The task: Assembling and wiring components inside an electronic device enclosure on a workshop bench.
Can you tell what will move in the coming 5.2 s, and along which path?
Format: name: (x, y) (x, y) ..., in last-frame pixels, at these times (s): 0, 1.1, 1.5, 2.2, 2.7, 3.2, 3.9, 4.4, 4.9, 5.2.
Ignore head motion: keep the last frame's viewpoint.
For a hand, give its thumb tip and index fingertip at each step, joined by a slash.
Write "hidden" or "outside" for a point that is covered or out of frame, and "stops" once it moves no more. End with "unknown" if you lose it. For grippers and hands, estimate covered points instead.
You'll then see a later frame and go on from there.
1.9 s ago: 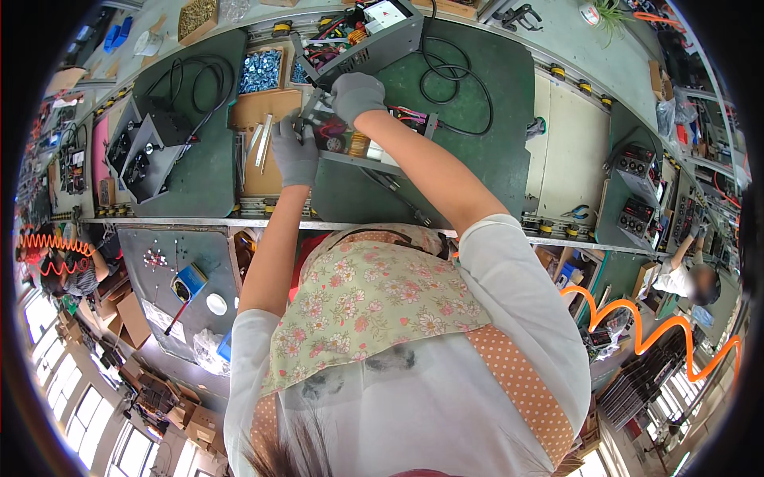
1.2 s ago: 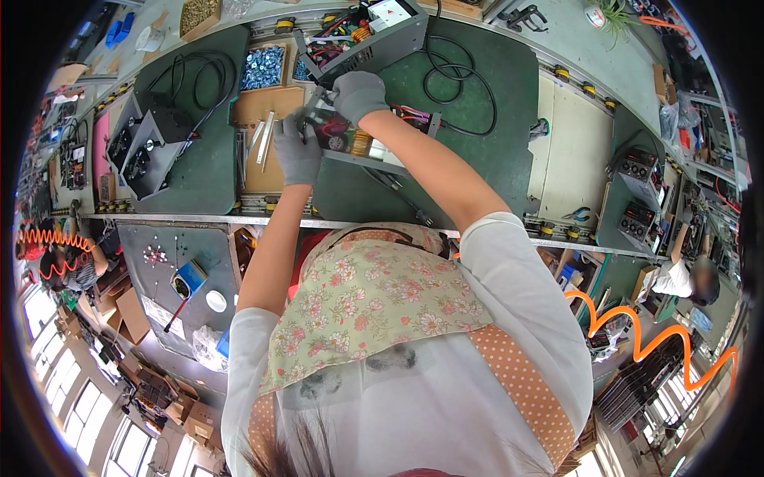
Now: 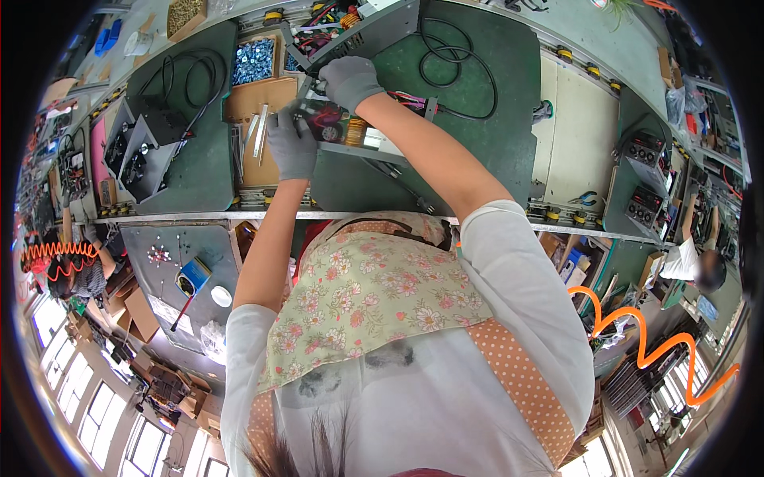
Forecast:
open grey metal enclosure with circuit board: (363, 124) (363, 121) (360, 122) (363, 119) (364, 119) (363, 118) (354, 137) stops
open grey metal enclosure with circuit board: (352, 26) (352, 26) (352, 26) (352, 26) (352, 26) (352, 26) (356, 30) (378, 57) stops
left hand: (300, 120)/(296, 103) (305, 124)/(285, 114) (296, 128)/(282, 115) (295, 122)/(287, 113) (298, 124)/(290, 113) (299, 122)/(290, 113) (301, 172)/(286, 166) (323, 98)/(297, 79) (319, 87)/(305, 81) (318, 86)/(306, 82)
right hand: (330, 84)/(324, 80) (310, 122)/(302, 113) (312, 128)/(307, 121) (316, 111)/(321, 108) (318, 110)/(322, 106) (316, 105)/(321, 103) (386, 40)/(389, 24) (390, 79)/(409, 76) (404, 58)/(414, 58) (412, 6)/(412, 2)

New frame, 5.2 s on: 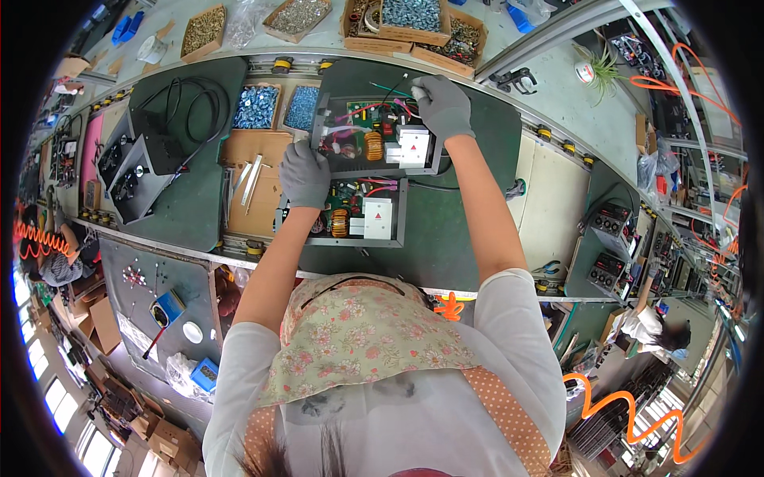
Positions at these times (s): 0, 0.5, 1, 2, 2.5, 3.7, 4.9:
left hand: (315, 153)/(305, 147) (318, 153)/(307, 147) (318, 154)/(307, 147) (319, 152)/(309, 144) (330, 137)/(323, 110) (404, 118)/(406, 112) (411, 115)/(414, 109)
right hand: (415, 88)/(415, 84) (423, 82)/(429, 80) (389, 101)/(391, 98) (392, 113)/(402, 109) (419, 117)/(424, 113) (415, 138)/(420, 128) (415, 138)/(421, 130)

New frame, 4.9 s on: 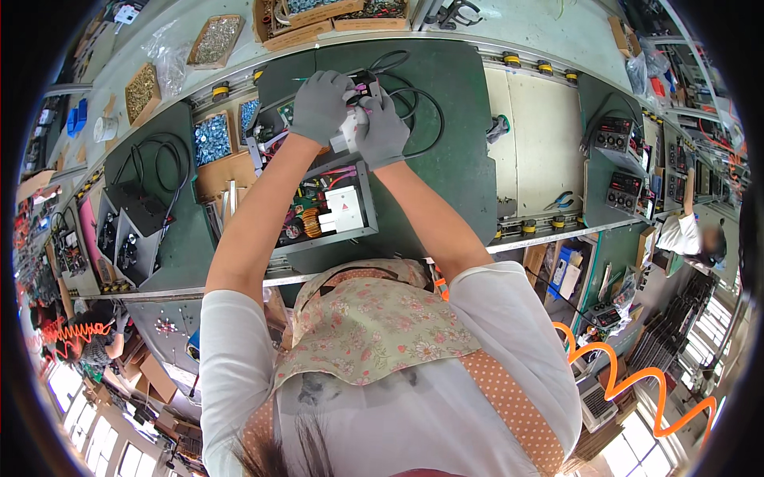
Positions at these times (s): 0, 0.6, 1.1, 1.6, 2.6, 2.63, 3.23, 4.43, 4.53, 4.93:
left hand: (346, 94)/(346, 87) (346, 104)/(350, 95) (353, 112)/(357, 102) (350, 94)/(345, 89) (353, 89)/(350, 84) (352, 86)/(349, 83) (349, 88)/(341, 83) (260, 143)/(246, 126) (260, 143)/(246, 127) (273, 133)/(248, 129)
right hand: (359, 115)/(363, 104) (357, 121)/(367, 110) (368, 110)/(377, 95) (367, 108)/(377, 88) (369, 110)/(376, 93) (369, 110)/(376, 93) (369, 114)/(378, 90) (289, 115)/(279, 103) (288, 114)/(280, 105) (300, 83)/(314, 64)

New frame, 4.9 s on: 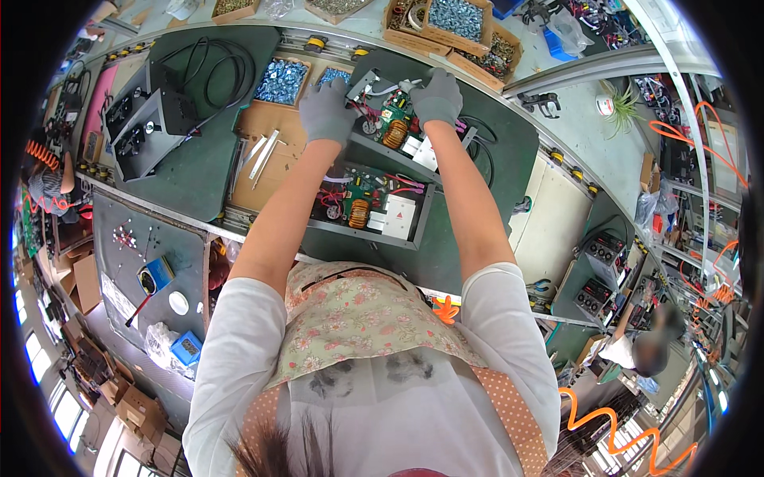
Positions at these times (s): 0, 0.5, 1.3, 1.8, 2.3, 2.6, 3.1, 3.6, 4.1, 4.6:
left hand: (359, 111)/(340, 93) (369, 131)/(340, 96) (368, 136)/(335, 97) (360, 120)/(336, 96) (342, 108)/(337, 93) (346, 104)/(333, 96) (350, 104)/(333, 96) (350, 101)/(332, 93) (349, 105)/(334, 96) (348, 107)/(335, 96)
right hand: (407, 84)/(426, 77) (400, 108)/(414, 105) (376, 116)/(371, 104) (353, 141)/(374, 120) (351, 135)/(369, 117) (355, 134)/(369, 125) (355, 135)/(370, 128) (354, 137)/(370, 126) (404, 125)/(382, 109) (385, 114)/(372, 107)

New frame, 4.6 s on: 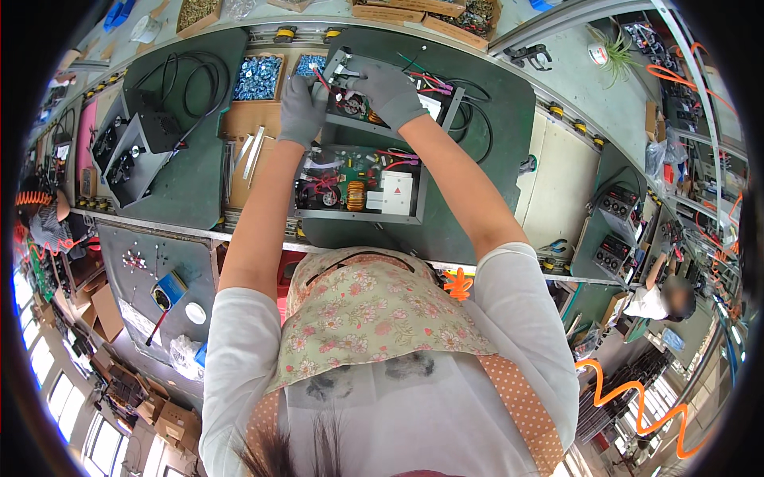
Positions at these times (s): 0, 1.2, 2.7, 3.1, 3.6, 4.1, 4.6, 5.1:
right hand: (364, 90)/(350, 86) (352, 99)/(355, 93) (348, 86)/(355, 84) (345, 91)/(351, 90) (351, 92)/(355, 87) (346, 88)/(352, 84) (339, 110)/(341, 98) (344, 105)/(338, 100)

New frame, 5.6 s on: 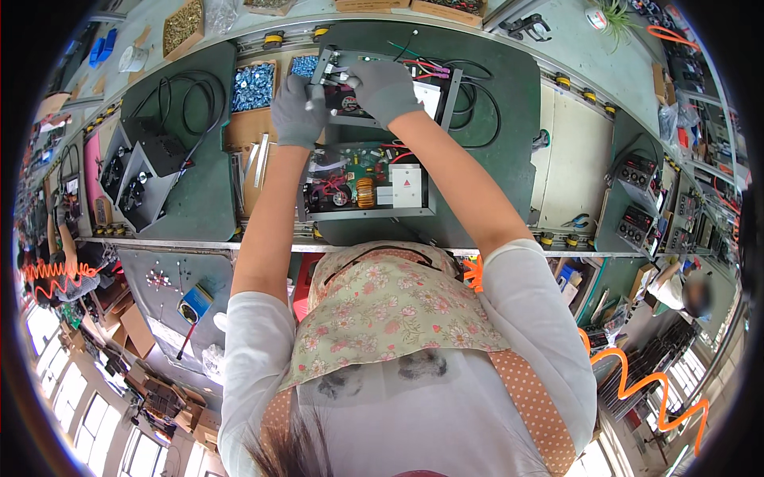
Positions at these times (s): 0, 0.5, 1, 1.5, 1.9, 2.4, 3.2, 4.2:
left hand: (319, 86)/(306, 85) (316, 91)/(306, 86) (313, 94)/(302, 85) (314, 96)/(305, 84) (316, 98)/(304, 86) (322, 102)/(302, 89) (330, 93)/(304, 89) (335, 91)/(304, 88)
right hand: (349, 79)/(352, 76) (342, 84)/(340, 82) (335, 87)/(337, 84) (326, 71)/(313, 61) (334, 78)/(317, 67) (350, 73)/(348, 49) (352, 78)/(362, 74) (355, 72)/(363, 64)

